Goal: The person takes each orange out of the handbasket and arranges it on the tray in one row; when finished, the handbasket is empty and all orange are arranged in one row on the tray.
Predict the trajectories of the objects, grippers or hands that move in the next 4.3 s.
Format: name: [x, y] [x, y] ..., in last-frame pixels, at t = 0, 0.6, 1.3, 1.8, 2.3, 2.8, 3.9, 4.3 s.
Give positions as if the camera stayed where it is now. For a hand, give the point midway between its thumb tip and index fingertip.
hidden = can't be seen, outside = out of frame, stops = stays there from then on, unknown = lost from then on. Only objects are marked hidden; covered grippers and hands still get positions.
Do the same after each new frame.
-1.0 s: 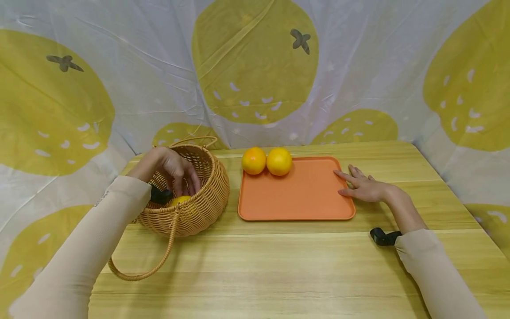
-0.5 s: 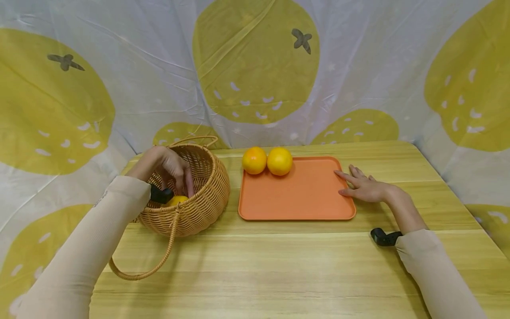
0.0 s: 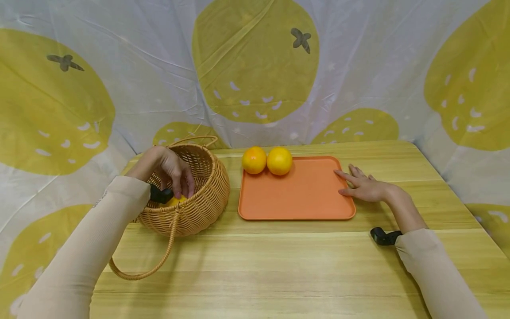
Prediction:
yellow-orange orange: [175, 202] [169, 202] [175, 195] [183, 191] [188, 187] [189, 181] [230, 127] [284, 127]
left hand: [178, 200] [177, 200] [178, 190] [186, 187] [190, 183] [191, 177] [233, 119] [288, 115]

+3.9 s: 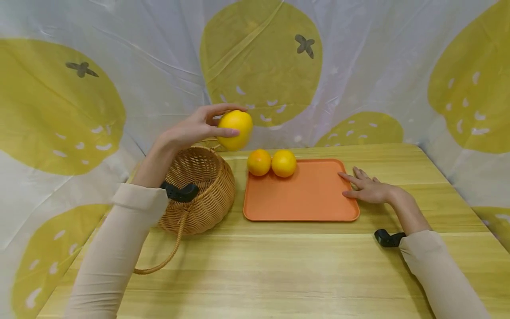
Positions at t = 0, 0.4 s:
yellow-orange orange: [235, 129] [288, 129]
left hand: [238, 121] [291, 117]

